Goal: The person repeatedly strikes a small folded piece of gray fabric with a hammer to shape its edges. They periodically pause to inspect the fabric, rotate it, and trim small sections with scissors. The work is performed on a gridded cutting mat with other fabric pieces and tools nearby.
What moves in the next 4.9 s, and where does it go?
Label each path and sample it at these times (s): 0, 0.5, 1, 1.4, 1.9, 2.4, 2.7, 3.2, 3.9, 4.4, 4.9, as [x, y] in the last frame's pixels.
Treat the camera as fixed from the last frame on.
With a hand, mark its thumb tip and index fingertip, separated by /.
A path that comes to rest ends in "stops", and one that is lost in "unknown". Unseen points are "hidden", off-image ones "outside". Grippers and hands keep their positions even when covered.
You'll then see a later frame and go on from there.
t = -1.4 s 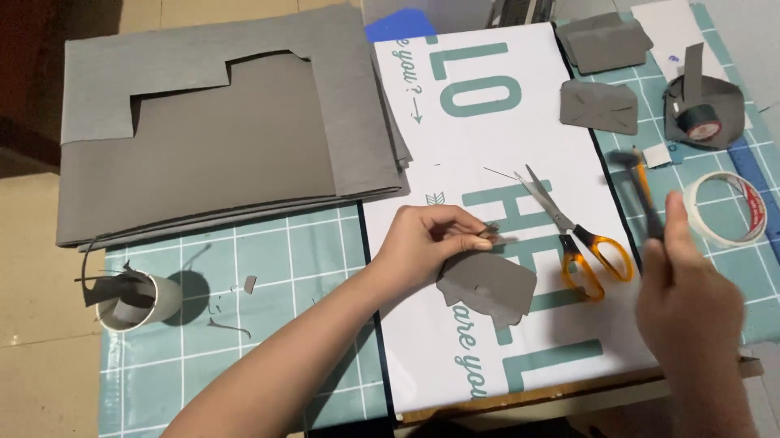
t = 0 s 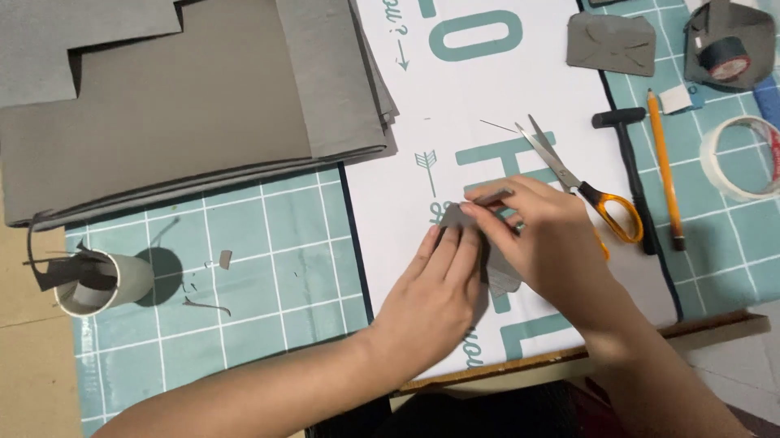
metal pronged stitching chisel: [487, 198] [490, 160] [527, 131] [515, 165] [511, 164] [514, 164] [515, 165] [514, 164] [515, 164] [514, 165] [516, 188]
small folded gray fabric piece: [490, 249] [494, 237] [492, 233] [489, 231] [486, 227] [487, 229] [488, 231] [488, 232] [490, 236] stops
left hand: [471, 282]/[479, 241] [471, 281]/[478, 239] [469, 270]/[475, 236] [491, 271]/[475, 228] [472, 246]/[473, 231] [472, 247]/[474, 230] [471, 246]/[474, 231] [473, 247]/[475, 231] [472, 246]/[475, 232] [475, 245]/[476, 232] [483, 249]/[475, 231]
right hand: [469, 204]/[476, 200] [471, 188]/[480, 188] [498, 163]/[497, 164] [494, 190]/[493, 188] [494, 190]/[490, 191] [493, 189]/[490, 192] [491, 191]/[490, 191] [489, 189]/[488, 191] [490, 190]/[489, 190] [491, 191]/[490, 194] [489, 193]/[494, 209]

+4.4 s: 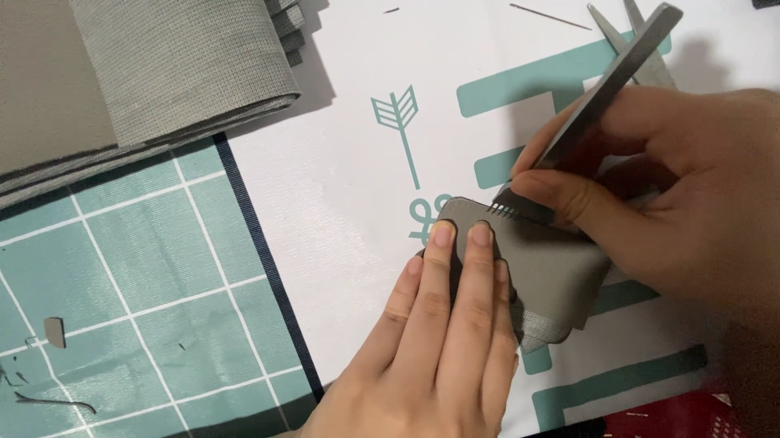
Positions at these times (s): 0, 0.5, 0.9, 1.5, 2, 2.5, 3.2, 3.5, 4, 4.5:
small black hammer: outside outside outside outside outside outside outside outside [752, 262] outside
metal pronged stitching chisel: [587, 112] [593, 174] [580, 215] [582, 256] [609, 288] [599, 268] [587, 275] [594, 276] [563, 285] [595, 272]
small folded gray fabric piece: [530, 265] [524, 266] [527, 279] [532, 308] stops
left hand: [502, 307]/[501, 270] [521, 325]/[501, 272] [520, 356]/[505, 284] [628, 318]/[617, 277] [615, 306]/[604, 280] [587, 300]/[584, 274] [572, 289]/[582, 266] [585, 303]/[594, 264] [568, 316]/[569, 275] [591, 299]/[593, 262]
right hand: [530, 169]/[527, 173] [531, 182]/[541, 217] [523, 221]/[529, 222] [554, 255]/[574, 253] outside outside outside outside outside/[767, 290] outside

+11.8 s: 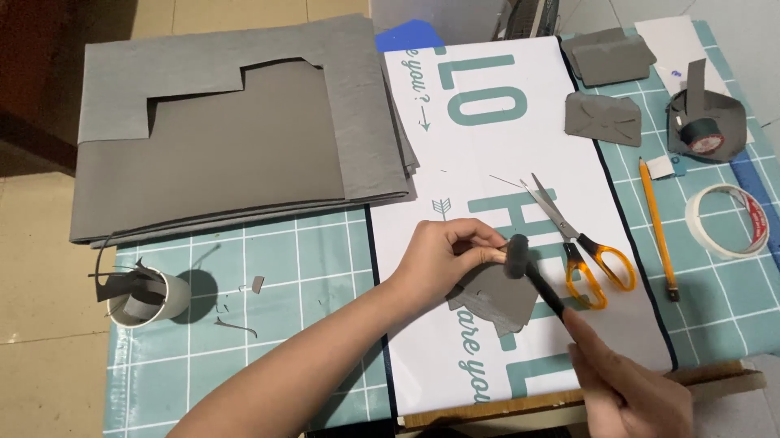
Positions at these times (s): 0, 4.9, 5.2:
small black hammer: [544, 287] [553, 282] [563, 278]
right hand: [592, 349]/[598, 314] [586, 369]/[583, 334] [590, 334]/[598, 312]

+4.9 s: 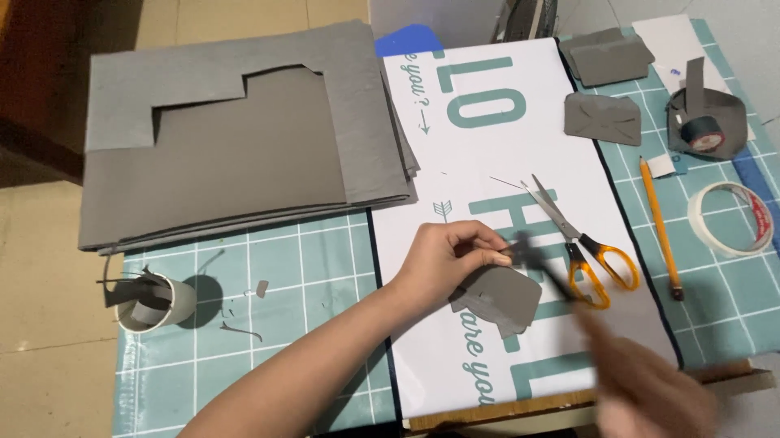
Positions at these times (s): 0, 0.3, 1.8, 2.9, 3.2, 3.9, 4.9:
small black hammer: [555, 280] [564, 276] hidden [634, 207] [635, 222] [575, 185] [575, 185]
metal pronged stitching chisel: [506, 251] [503, 248] [504, 250] [505, 244] [506, 242] [510, 249] [511, 216]
small folded gray fabric piece: [500, 298] [500, 298] [500, 298] [500, 298] [500, 298] [500, 298] [489, 280]
left hand: [508, 257]/[505, 253] [505, 254]/[505, 249] [502, 256]/[501, 252] [504, 254]/[503, 249] [506, 254]/[503, 248] [476, 281]/[465, 256] [511, 315]/[497, 271]
right hand: [590, 366]/[585, 331] [593, 331]/[600, 309] unknown

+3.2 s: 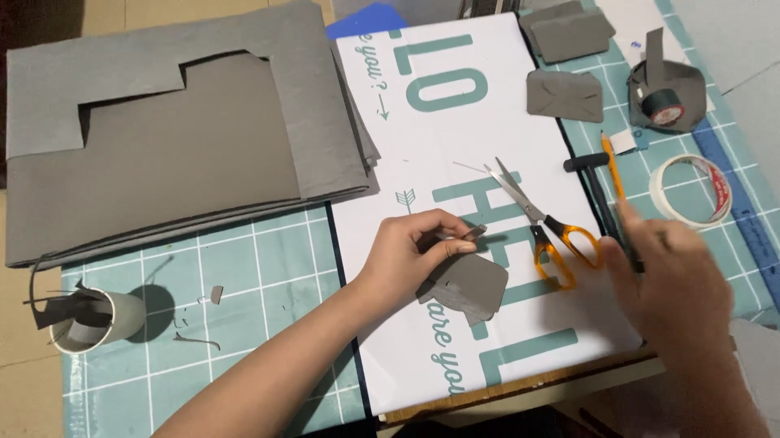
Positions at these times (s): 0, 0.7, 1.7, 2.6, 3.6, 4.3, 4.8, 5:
small black hammer: [602, 204] [541, 169] stops
metal pronged stitching chisel: [472, 234] [476, 241] [478, 205] [494, 209] [494, 209] [496, 211] stops
small folded gray fabric piece: [467, 283] [467, 283] [458, 274] [457, 271] stops
left hand: [471, 246]/[469, 240] [444, 275]/[431, 250] [481, 308]/[465, 263] [479, 299]/[466, 266] [471, 286]/[465, 264] stops
right hand: [606, 245]/[616, 206] [470, 242]/[472, 244] [466, 222]/[468, 218] [485, 221]/[483, 222] [481, 225]/[479, 223] [481, 228]/[479, 226] stops

